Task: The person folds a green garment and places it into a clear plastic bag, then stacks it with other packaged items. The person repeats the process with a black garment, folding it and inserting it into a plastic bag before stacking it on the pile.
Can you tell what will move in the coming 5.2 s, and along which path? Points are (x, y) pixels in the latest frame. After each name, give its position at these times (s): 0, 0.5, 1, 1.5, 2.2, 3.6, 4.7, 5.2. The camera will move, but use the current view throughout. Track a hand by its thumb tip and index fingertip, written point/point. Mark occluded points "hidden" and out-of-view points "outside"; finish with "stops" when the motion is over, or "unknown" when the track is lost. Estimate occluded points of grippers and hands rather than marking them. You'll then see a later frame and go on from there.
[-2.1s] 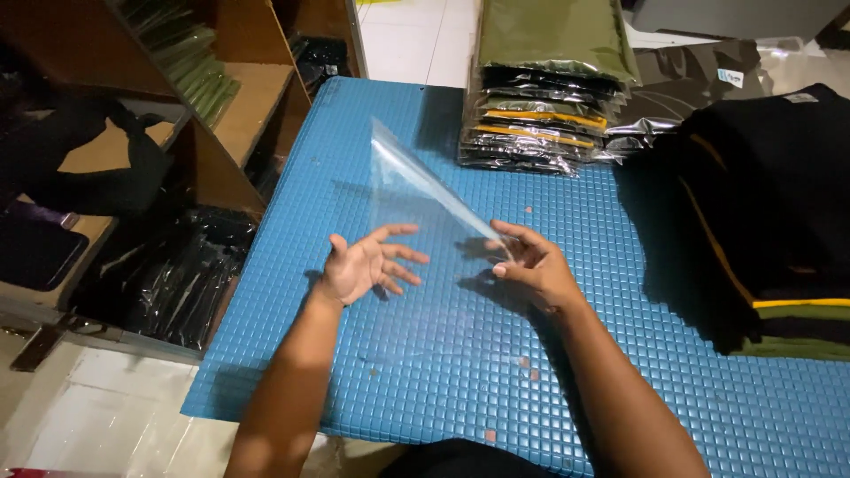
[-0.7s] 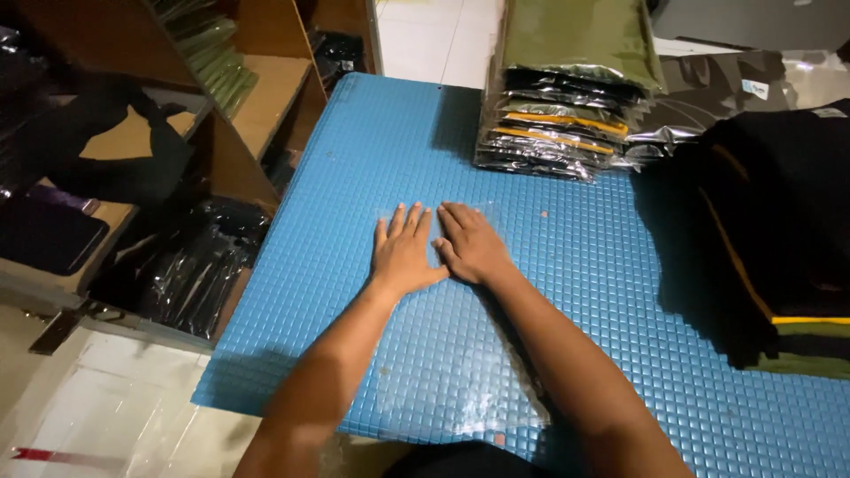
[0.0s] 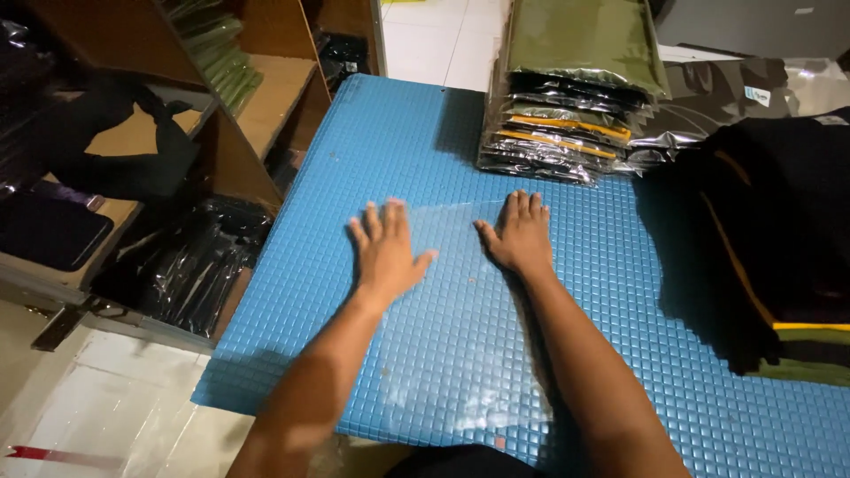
clear plastic bag: (458, 316) (430, 268) (392, 247) (397, 238) (421, 226) (445, 254) (526, 297) (519, 317)
left hand: (434, 254)/(399, 206) (446, 256)/(411, 214) (420, 231)/(382, 203) (485, 289)/(442, 282) (461, 277)/(450, 277) (519, 335)/(507, 348) (410, 235)/(409, 244) (407, 242)/(412, 243)
right hand: (477, 224)/(514, 196) (520, 238)/(519, 238) (484, 278)/(498, 278) (501, 249)/(521, 242) (503, 243)/(500, 251) (457, 294)/(460, 248) (456, 320)/(450, 266) (444, 336)/(445, 256)

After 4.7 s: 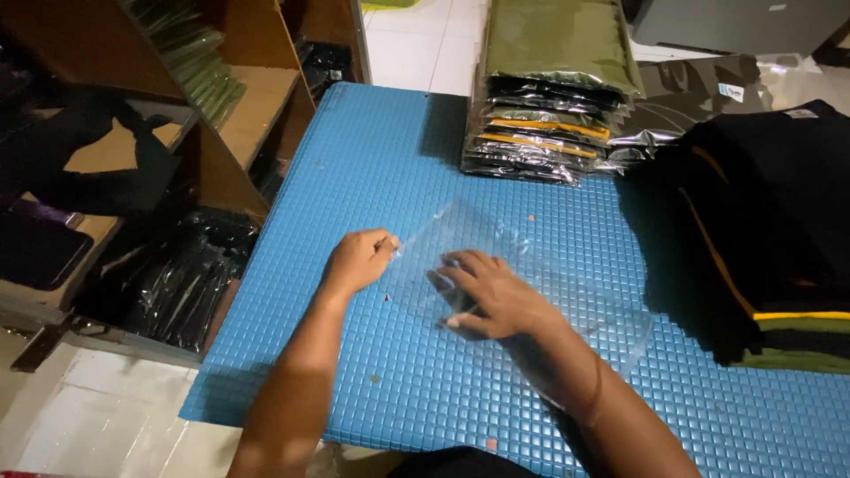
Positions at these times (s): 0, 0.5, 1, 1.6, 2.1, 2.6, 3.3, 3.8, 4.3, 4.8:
clear plastic bag: (511, 300) (505, 320) (497, 322) (494, 324) (494, 327) (493, 324) (495, 323) (488, 317) stops
left hand: (394, 242)/(395, 251) (392, 249)/(397, 251) (393, 250)/(396, 246) (391, 251)/(394, 246) (388, 252)/(393, 247) (372, 256)/(376, 262) (366, 266)/(361, 273) (362, 252)/(364, 257) (358, 252)/(370, 244) (364, 255)/(373, 240)
right hand: (442, 326)/(435, 271) (430, 343)/(430, 262) (422, 327)/(423, 255) (414, 315)/(419, 241) (411, 300)/(423, 234) (414, 296)/(423, 228) (417, 290)/(428, 228) (401, 321)/(391, 264) (400, 310)/(393, 259) (401, 303)/(393, 252)

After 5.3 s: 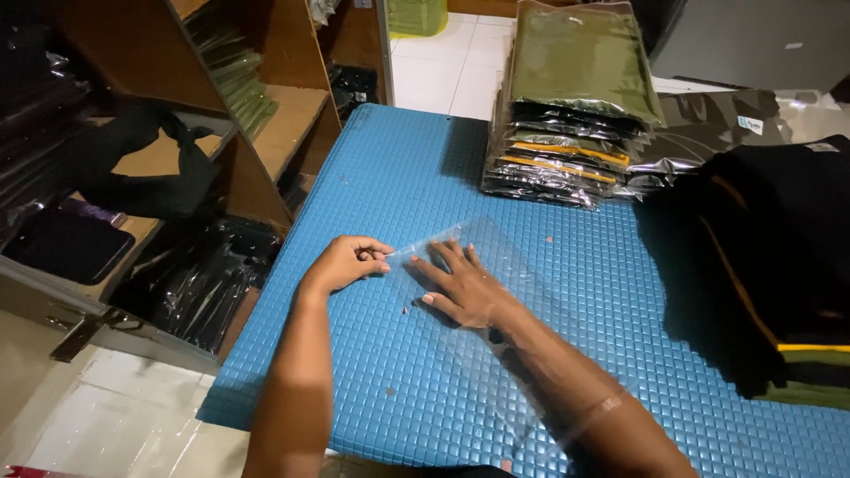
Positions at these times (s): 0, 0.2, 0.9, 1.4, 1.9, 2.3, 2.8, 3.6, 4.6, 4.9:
clear plastic bag: (502, 327) (501, 327) (466, 295) (453, 270) (452, 260) (460, 250) (467, 247) (471, 245) (455, 223) (449, 219)
folded black garment: (800, 222) (800, 222) (800, 222) (800, 222) (800, 222) (800, 222) (800, 222) outside (664, 312) (593, 356)
left hand: (386, 272)/(391, 253) (386, 270)/(390, 254) (352, 238)/(354, 230) (407, 239)/(400, 225) (495, 357)/(487, 328) (473, 314)/(474, 314) (471, 312)/(480, 315) (460, 339)/(474, 332) (436, 306)/(439, 295) (425, 297)/(426, 285)
right hand: (422, 297)/(410, 259) (417, 294)/(405, 257) (432, 304)/(428, 264) (457, 337)/(462, 277) (478, 321)/(477, 273) (477, 312)/(477, 264) (479, 324)/(476, 290) outside (605, 333)/(606, 335) (502, 379)/(518, 375)

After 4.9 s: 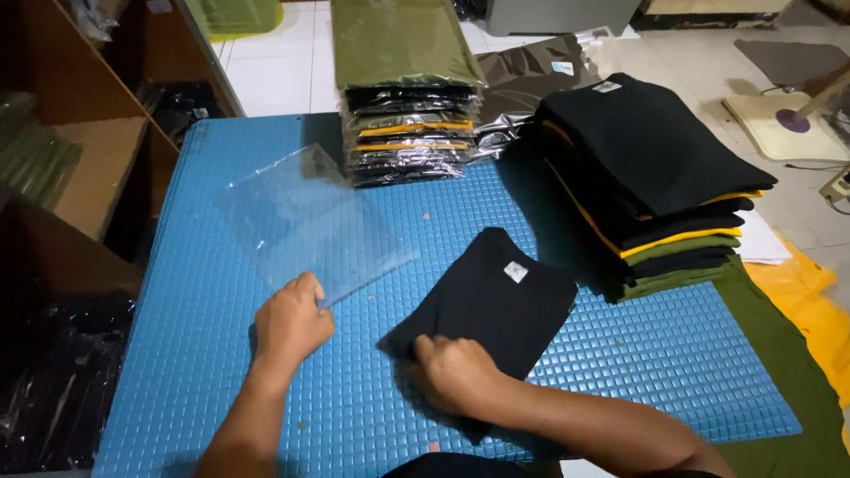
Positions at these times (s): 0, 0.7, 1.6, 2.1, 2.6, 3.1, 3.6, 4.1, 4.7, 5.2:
folded black garment: (489, 316) (504, 298) (490, 332) (476, 340) (483, 341) (480, 332) (480, 335) (475, 339) (481, 346) (489, 346)
left hand: (319, 315)/(316, 302) (331, 317)/(328, 309) (342, 279)/(346, 285) (346, 284)/(349, 286) (350, 286)/(350, 287) (361, 307)/(361, 283) (391, 321)/(405, 326) (379, 336)/(388, 320) (368, 308)/(363, 289) (361, 291)/(355, 297)
right hand: (414, 369)/(428, 359) (469, 289)/(499, 248) (463, 314)/(454, 270) (418, 413)/(446, 320) (446, 357)/(434, 318) (447, 337)/(433, 307) (427, 389)/(430, 305) (439, 333)/(428, 313) (426, 362)/(432, 323) (441, 324)/(441, 302)

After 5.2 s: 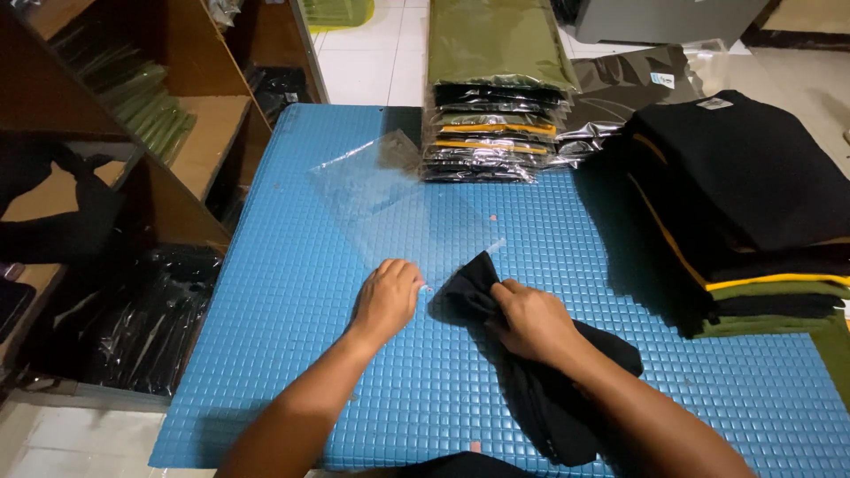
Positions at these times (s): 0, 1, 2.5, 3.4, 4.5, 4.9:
clear plastic bag: (405, 215) (391, 210) (418, 246) (410, 256) (418, 256) (410, 259)
folded black garment: (545, 358) (537, 359) (488, 326) (479, 306) (457, 315) (434, 305)
left hand: (423, 282)/(415, 287) (408, 281)/(417, 268) (436, 301)/(464, 288) (375, 263)/(372, 311) (399, 280)/(396, 289) (391, 279)/(387, 285)
right hand: (497, 327)/(500, 306) (491, 334)/(488, 309) (457, 281)/(456, 273) (431, 270)/(428, 253) (434, 266)/(414, 234) (407, 251)/(430, 214)

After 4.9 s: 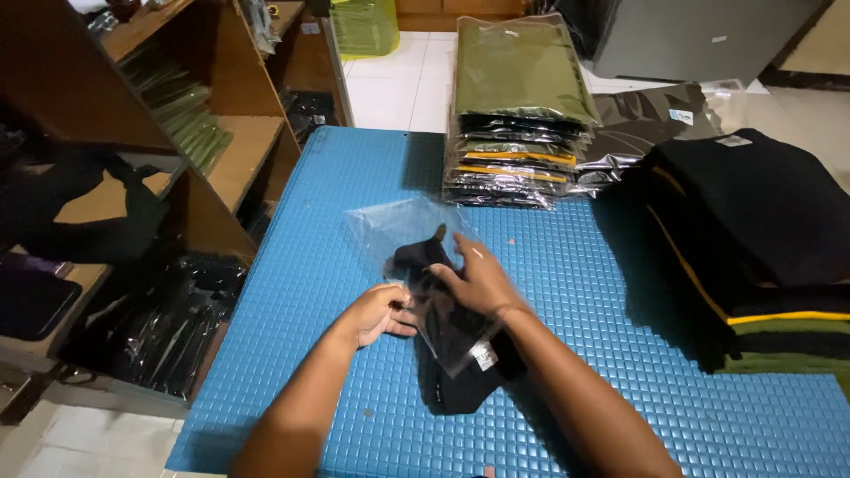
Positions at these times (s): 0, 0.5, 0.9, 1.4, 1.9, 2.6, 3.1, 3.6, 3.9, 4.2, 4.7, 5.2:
clear plastic bag: (433, 276) (437, 278) (434, 284) (451, 291) (454, 292) (455, 291) (485, 314) (488, 316) (487, 314) (484, 312) (484, 308) (481, 305)
folded black garment: (454, 323) (444, 300) (443, 311) (451, 321) (451, 312) (445, 298) (481, 319) (491, 317) (491, 305) (485, 298) (481, 291) (479, 289)
left hand: (411, 296)/(407, 302) (407, 293)/(405, 301) (405, 298)/(405, 304) (417, 310)/(415, 318) (407, 306)/(409, 317) (408, 309)/(409, 318) (441, 327)/(439, 342) stops
right hand: (430, 269)/(453, 234) (470, 290)/(477, 277) (469, 324)/(475, 289) (482, 325)/(478, 313) (477, 373)/(476, 310) (468, 383)/(463, 297) (523, 369)/(516, 355) (478, 425)/(465, 331) (497, 371)/(464, 320) (492, 367)/(457, 315) (490, 342)/(455, 314) (480, 359)/(460, 309)

